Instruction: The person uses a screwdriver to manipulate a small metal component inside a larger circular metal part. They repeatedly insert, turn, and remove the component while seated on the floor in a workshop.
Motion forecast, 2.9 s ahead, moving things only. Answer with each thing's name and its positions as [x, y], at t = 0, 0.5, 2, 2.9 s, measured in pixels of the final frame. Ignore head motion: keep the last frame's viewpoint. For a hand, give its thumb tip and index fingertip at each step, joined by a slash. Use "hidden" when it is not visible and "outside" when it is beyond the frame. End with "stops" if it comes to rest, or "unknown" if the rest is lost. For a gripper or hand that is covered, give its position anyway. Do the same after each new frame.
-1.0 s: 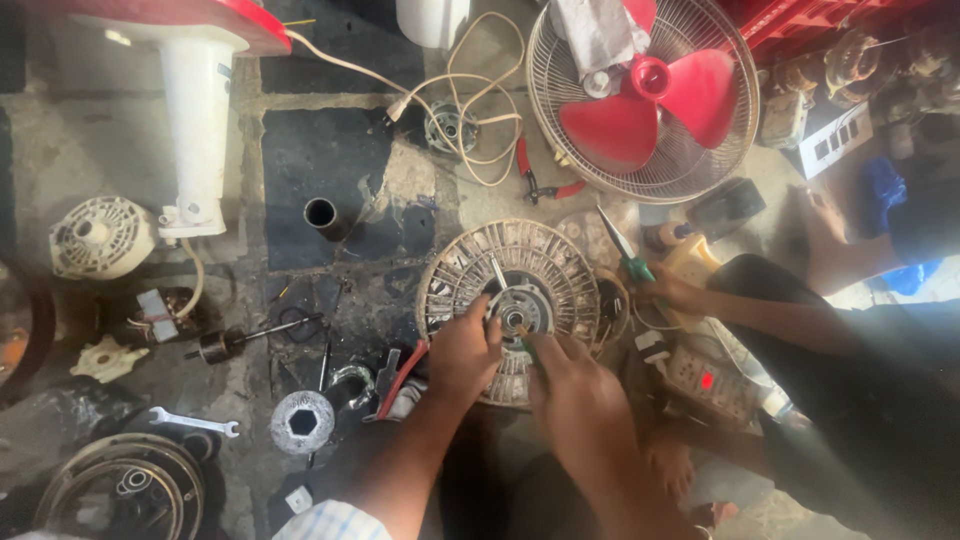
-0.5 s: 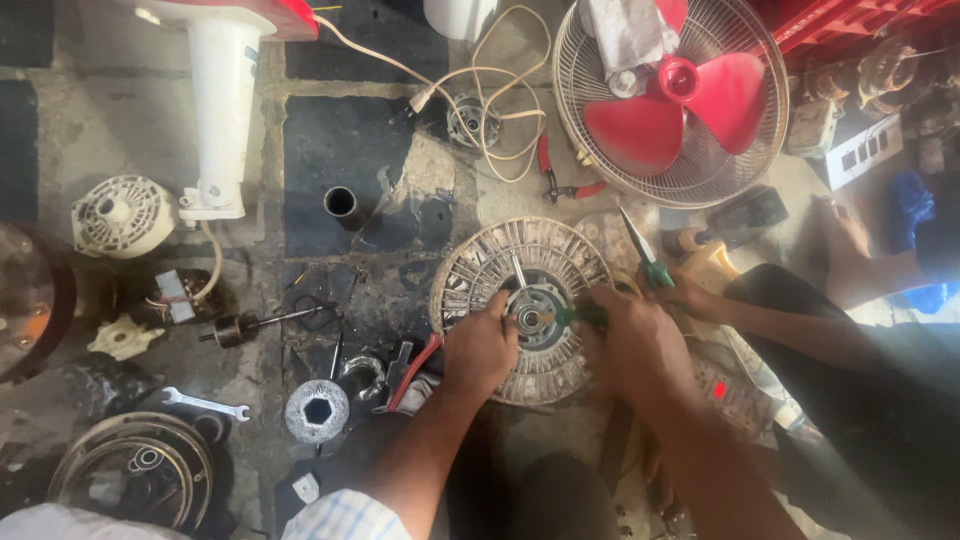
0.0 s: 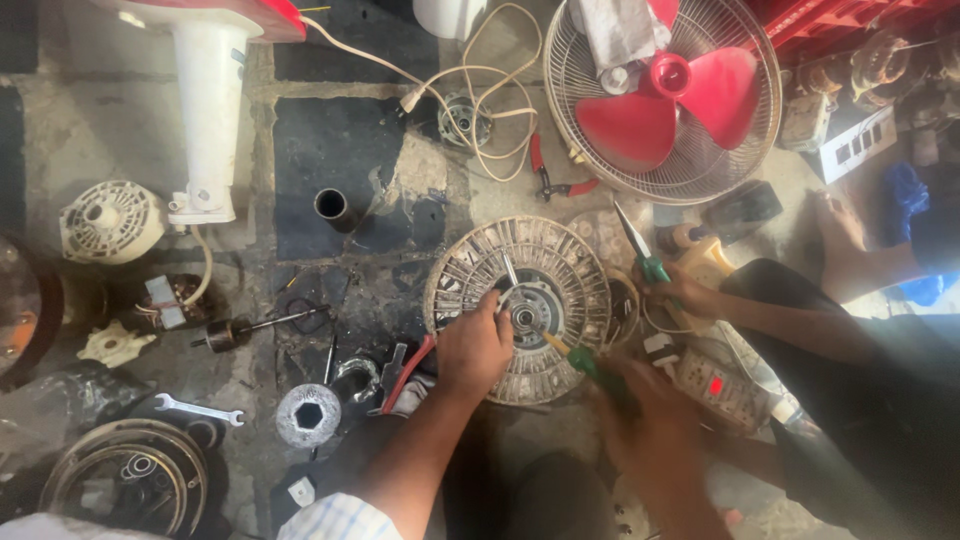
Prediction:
green and yellow screwdriver: [582, 361] [576, 349] [581, 470] [581, 470]
round metal motor housing with shaft: [528, 312] [525, 311] [429, 334] outside
left hand: [506, 314]/[494, 294] [504, 314]/[492, 294] [391, 342]/[383, 292] outside
right hand: [595, 389]/[602, 360] [590, 378]/[593, 347] [612, 372]/[603, 351] outside

